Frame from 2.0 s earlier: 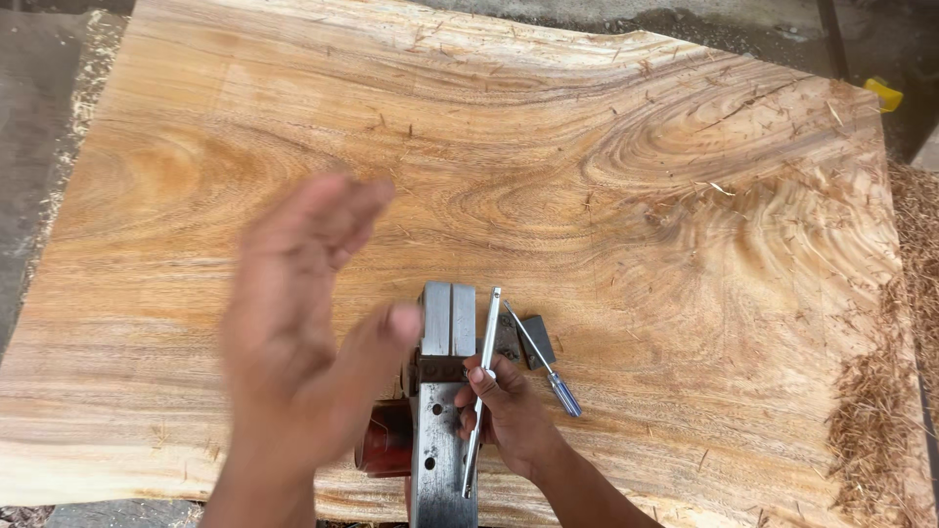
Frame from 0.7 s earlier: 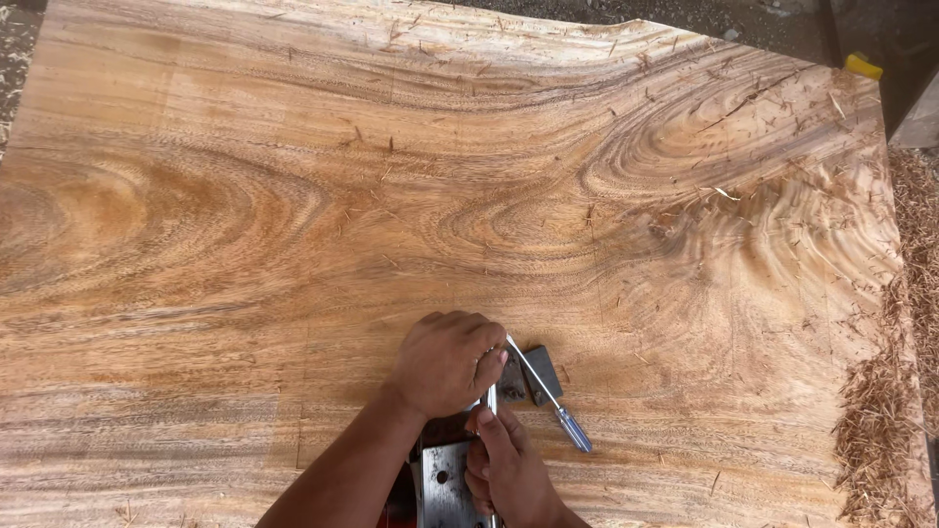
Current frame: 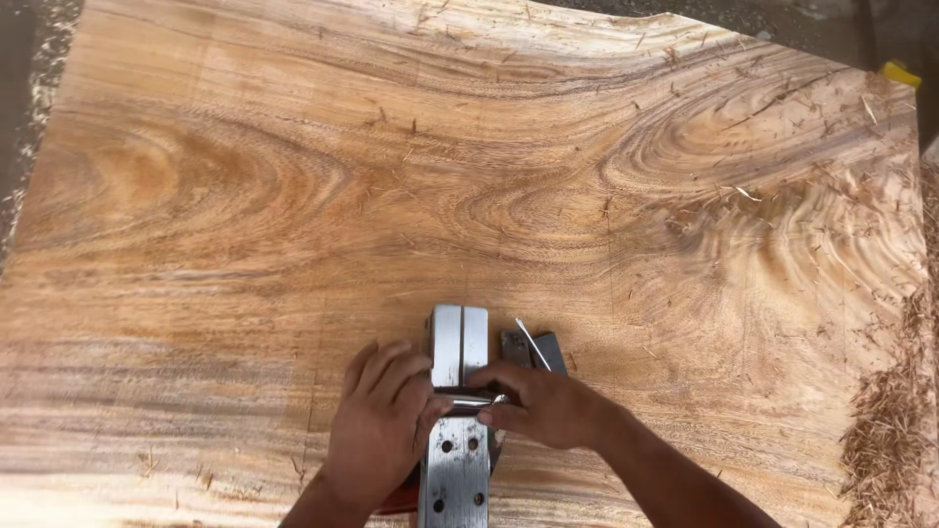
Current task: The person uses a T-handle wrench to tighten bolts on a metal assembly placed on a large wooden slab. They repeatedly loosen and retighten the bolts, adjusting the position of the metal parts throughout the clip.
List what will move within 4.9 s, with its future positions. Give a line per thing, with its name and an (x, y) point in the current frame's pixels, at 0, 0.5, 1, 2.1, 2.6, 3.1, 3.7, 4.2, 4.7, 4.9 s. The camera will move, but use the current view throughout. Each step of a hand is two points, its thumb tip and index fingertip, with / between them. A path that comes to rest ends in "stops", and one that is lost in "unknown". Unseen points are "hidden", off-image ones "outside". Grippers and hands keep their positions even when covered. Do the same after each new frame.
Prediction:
chrome T-handle wrench: (484, 400) (493, 384) (497, 394) (499, 365) (498, 385) (509, 400) (500, 385) (511, 392) (507, 385) (504, 380)
left hand: (447, 401)/(425, 395) (473, 457)/(456, 457) (460, 434)/(443, 384) (483, 393)/(486, 364) (490, 401)/(488, 374) (497, 399)/(496, 376) (499, 397)/(504, 369) (493, 392)/(496, 362) (494, 384)/(495, 356) (496, 389)/(497, 353)
right hand: (483, 417)/(481, 389) (475, 404)/(512, 400) (499, 410)/(471, 376) (492, 382)/(505, 379) (508, 399)/(503, 384) (503, 390)/(521, 366) (503, 389)/(499, 379) (506, 390)/(497, 376) (497, 377)/(498, 368) (496, 371)/(529, 356)

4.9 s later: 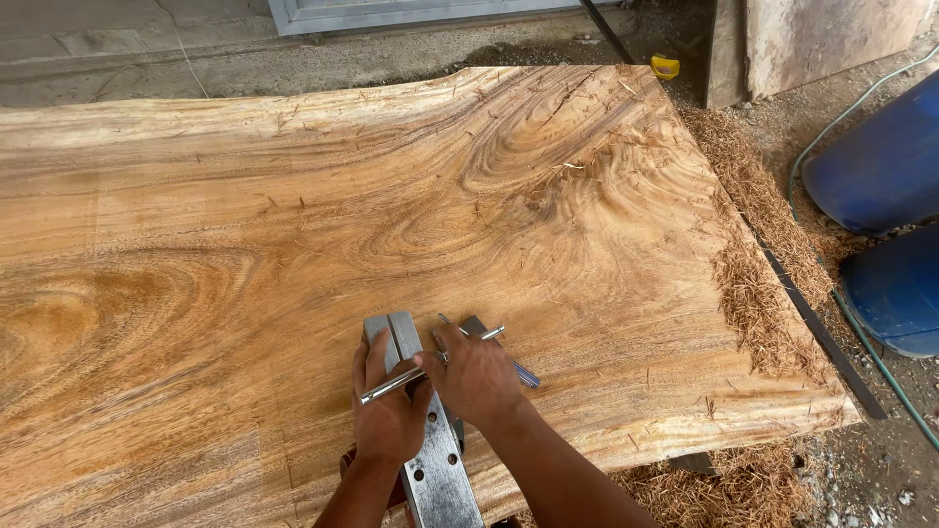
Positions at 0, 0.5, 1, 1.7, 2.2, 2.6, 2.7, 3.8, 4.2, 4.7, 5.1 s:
chrome T-handle wrench: (430, 365) (431, 362) (435, 363) (436, 368) (435, 361) (443, 368) (441, 369) (443, 373) (431, 380) (467, 277) (440, 380)
left hand: (431, 381)/(422, 355) (430, 387)/(423, 365) (430, 387)/(422, 364) (432, 380)/(426, 362) (435, 388)/(429, 366) (440, 387)/(436, 365) (441, 385)/(437, 365) (418, 439)/(393, 396) (421, 446)/(401, 398) (411, 443)/(391, 399) (405, 448)/(375, 408)
right hand: (419, 358)/(443, 340) (439, 372)/(438, 344) (433, 371)/(429, 348) (434, 371)/(432, 358) (440, 375)/(442, 371) (455, 368)/(443, 354) (453, 364)/(442, 358) (428, 377)/(438, 377) (424, 384)/(435, 371) (443, 305)/(457, 303) (421, 379)/(431, 389)

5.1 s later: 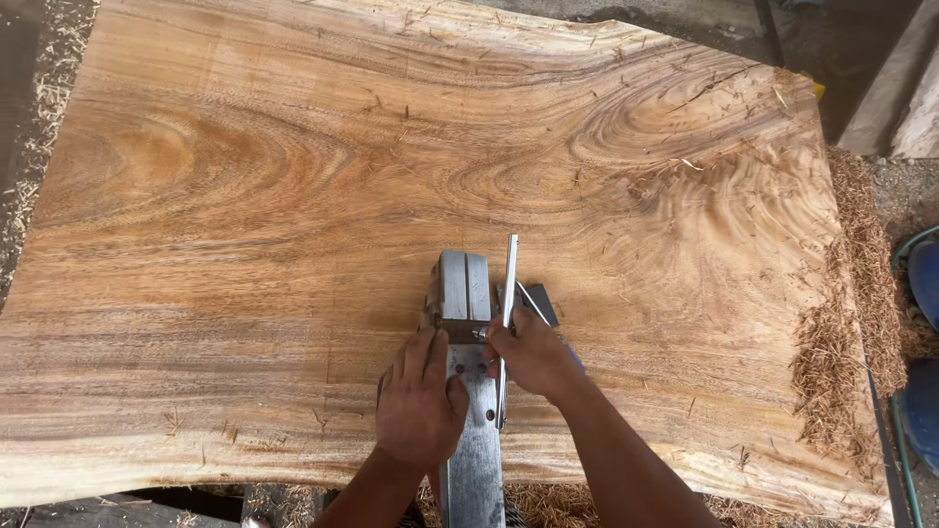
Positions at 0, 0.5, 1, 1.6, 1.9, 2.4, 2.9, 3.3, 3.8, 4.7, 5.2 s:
chrome T-handle wrench: (506, 329) (487, 323) (483, 318) (479, 310) (478, 308) (471, 305) (479, 332) (486, 332) (487, 316) stops
left hand: (455, 379)/(437, 332) (451, 378)/(438, 334) (450, 379)/(438, 333) (416, 269)/(399, 249) (418, 217)/(438, 241) (412, 234)/(426, 262) (424, 376)/(448, 383) (471, 340)/(469, 310) (488, 342)/(476, 309) (484, 332)/(475, 315) (479, 328)/(474, 320)
right hand: (489, 321)/(492, 334) (466, 323)/(482, 331) (472, 328)/(489, 324) (464, 319)/(487, 326) (467, 310)/(488, 319) (474, 322)/(489, 329) (467, 344)/(461, 299) (494, 335)/(447, 273) (497, 332)/(472, 323) (456, 355)/(487, 310) (482, 324)/(506, 294)

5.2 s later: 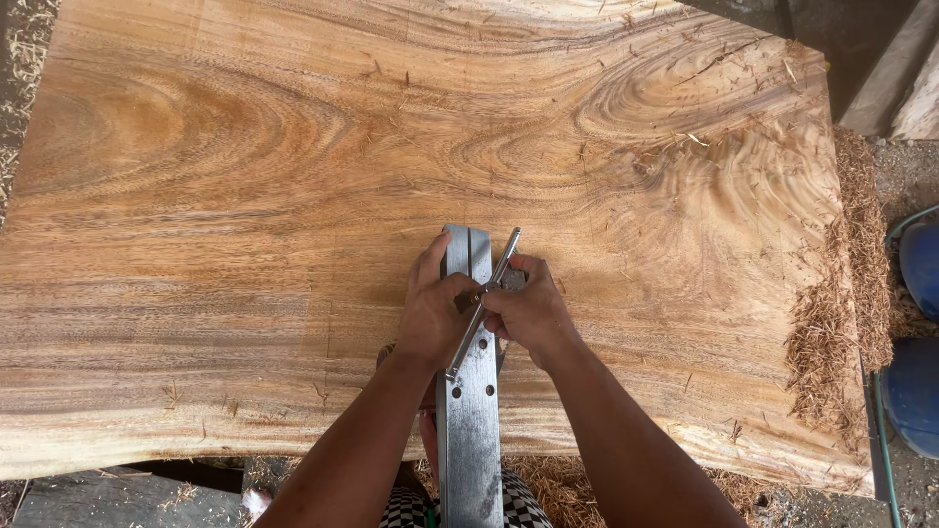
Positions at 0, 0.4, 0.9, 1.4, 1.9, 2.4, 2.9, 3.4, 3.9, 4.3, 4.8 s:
chrome T-handle wrench: (486, 296) (480, 289) (485, 299) (486, 306) (493, 297) (477, 300) (517, 283) (479, 298) (478, 296) (482, 288) (473, 271)
left hand: (482, 303)/(477, 295) (488, 314)/(482, 290) (492, 313)/(483, 290) (494, 316)/(488, 292) (490, 313)/(476, 297) (468, 347)/(441, 296) (464, 346)/(434, 302) (463, 343)/(436, 303) (453, 361)/(440, 303) (430, 286)/(420, 258) (427, 201)/(442, 206)
right hand: (486, 298)/(510, 269) (492, 304)/(486, 300) (493, 287)/(494, 275) (500, 309)/(473, 297) (481, 305)/(502, 301) (479, 316)/(481, 307) (497, 292)/(508, 288) (461, 287)/(470, 304) (458, 295)/(479, 304) (466, 286)/(486, 290) (459, 278)/(482, 285)

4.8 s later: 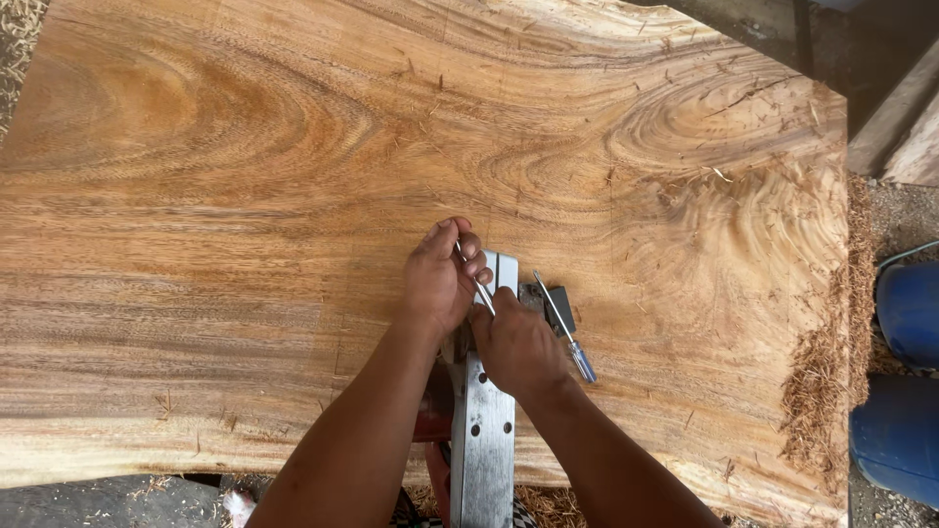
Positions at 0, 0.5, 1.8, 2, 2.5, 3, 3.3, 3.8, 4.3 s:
chrome T-handle wrench: (490, 307) (473, 322) (495, 332) (491, 325) (485, 330) (476, 336) (480, 319) stops
red electric planer with metal sole: (487, 402) (487, 402) (477, 408) (478, 409) (478, 407) (475, 411) (475, 408) (480, 405) (466, 402)
left hand: (446, 226)/(463, 234) (405, 238)/(418, 270) (495, 340)/(487, 311) (496, 334)/(487, 319) (494, 337)/(489, 300) (491, 329)/(468, 307) (489, 338)/(482, 314) (501, 343)/(483, 293) (476, 327)/(462, 309)
right hand: (476, 314)/(498, 321) (478, 324)/(491, 328) (514, 355)/(486, 354) (526, 343)/(520, 325) (502, 344)/(475, 327) (483, 335)/(495, 315) (492, 342)/(486, 338) (499, 338)/(472, 317) (490, 313)/(513, 311)

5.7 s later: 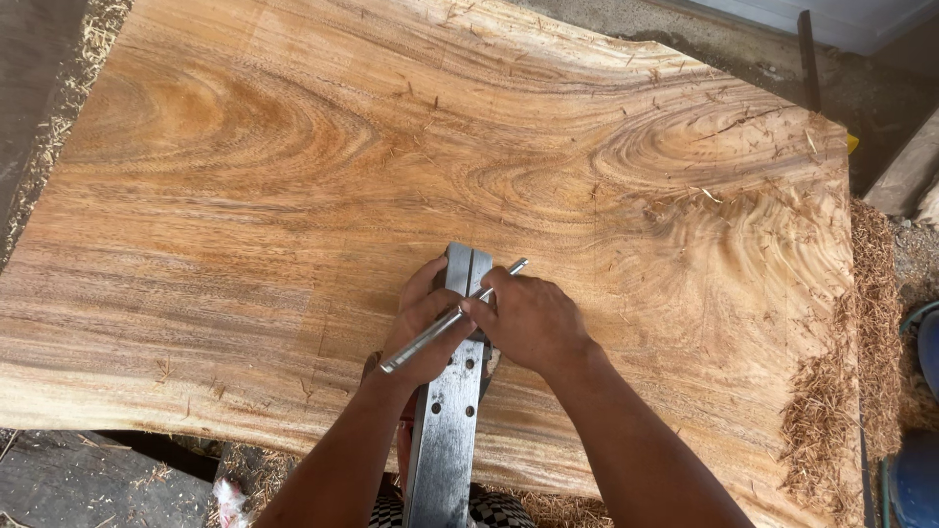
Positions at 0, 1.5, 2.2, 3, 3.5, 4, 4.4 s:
chrome T-handle wrench: (461, 311) (468, 317) (478, 310) (474, 317) (478, 324) (478, 323) (486, 321)
left hand: (472, 322)/(466, 310) (454, 356)/(446, 317) (486, 332)/(479, 308) (485, 338)/(474, 318) (486, 336)/(484, 312) (486, 335)/(484, 314) (487, 335)/(475, 313)
right hand: (470, 309)/(496, 307) (483, 331)/(474, 317) (490, 317)/(499, 303) (488, 325)/(500, 306) (490, 332)/(486, 299) (486, 333)/(475, 314) (491, 322)/(507, 320)

